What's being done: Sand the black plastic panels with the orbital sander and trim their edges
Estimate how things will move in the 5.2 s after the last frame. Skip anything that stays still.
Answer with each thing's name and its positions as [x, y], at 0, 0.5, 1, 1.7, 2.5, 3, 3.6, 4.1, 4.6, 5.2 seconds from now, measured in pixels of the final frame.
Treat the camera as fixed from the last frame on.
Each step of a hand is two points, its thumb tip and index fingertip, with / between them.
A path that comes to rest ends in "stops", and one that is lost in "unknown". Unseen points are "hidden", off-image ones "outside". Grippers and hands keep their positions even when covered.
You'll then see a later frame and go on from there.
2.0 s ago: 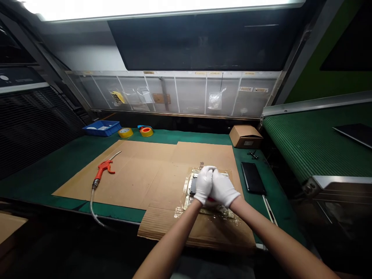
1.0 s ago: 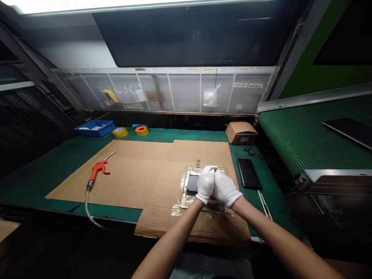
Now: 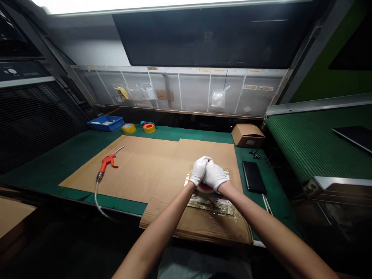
orbital sander with red pad: [205, 183] [205, 181] [219, 189] [227, 169] stops
black plastic panel: [212, 191] [212, 191] [212, 191] [202, 186] [186, 189] [175, 183] [140, 176] stops
black plastic panel: [356, 137] [356, 137] [356, 137] [356, 137] hidden hidden [232, 155] [179, 221] [191, 231] [198, 241]
slim metal trimming knife: [267, 205] [267, 205] [267, 205] [267, 205] [267, 205] [267, 205] [267, 205] [269, 206] [256, 216] [224, 243]
left hand: [207, 161]/[212, 161] [205, 159]/[209, 160] [219, 161]/[224, 163] [204, 208]/[204, 200] [175, 177]/[192, 173] [167, 174]/[179, 173] [191, 182]/[185, 166] [197, 232]/[215, 216] [195, 241]/[208, 238] [195, 253]/[206, 250]
right hand: [201, 174]/[205, 167] [200, 171]/[203, 165] [215, 178]/[217, 167] [204, 197]/[197, 173] unknown

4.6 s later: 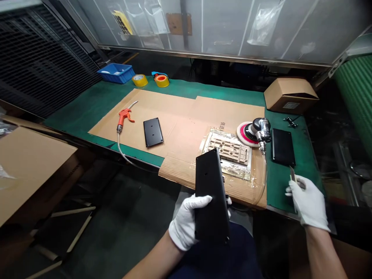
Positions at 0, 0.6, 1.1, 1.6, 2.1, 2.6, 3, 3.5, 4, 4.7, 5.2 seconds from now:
black plastic panel: [211, 197] [214, 205] [214, 207] [215, 208] [214, 208] [214, 207] [202, 191] [220, 245] [226, 245] stops
slim metal trimming knife: [278, 186] [246, 209] [245, 210] [245, 215] [244, 222] [251, 213] [251, 203] [241, 229] [241, 226] [242, 234] [249, 250]
left hand: [210, 199]/[224, 199] [209, 209]/[221, 208] [209, 212]/[223, 205] [210, 212]/[223, 206] [210, 211]/[223, 205] [210, 209]/[216, 204] [213, 210]/[214, 197] [209, 252]/[199, 250] [224, 260]/[220, 251] [227, 265]/[221, 252] [226, 271]/[243, 271]

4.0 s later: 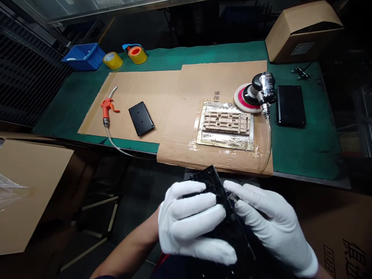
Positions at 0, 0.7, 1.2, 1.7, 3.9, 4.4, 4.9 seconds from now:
orbital sander with red pad: [255, 94] [255, 94] [255, 94] [255, 94] hidden hidden [196, 126]
black plastic panel: [224, 223] [225, 223] [226, 223] [212, 164] hidden hidden [218, 134]
slim metal trimming knife: [239, 202] [242, 210] [250, 225] [304, 147] hidden hidden hidden
left hand: [222, 240]/[214, 236] [224, 247]/[216, 236] [224, 251]/[241, 256] [210, 168]/[207, 150] unknown
right hand: [236, 209]/[225, 186] [241, 219]/[230, 197] [251, 230]/[238, 208] [297, 150]/[298, 140] unknown

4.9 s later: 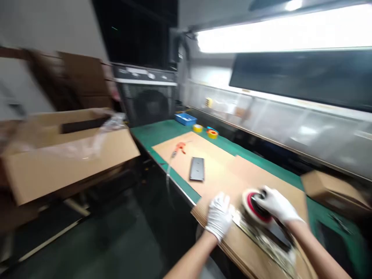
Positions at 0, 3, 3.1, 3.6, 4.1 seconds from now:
orbital sander with red pad: [259, 206] hidden hidden hidden [272, 208]

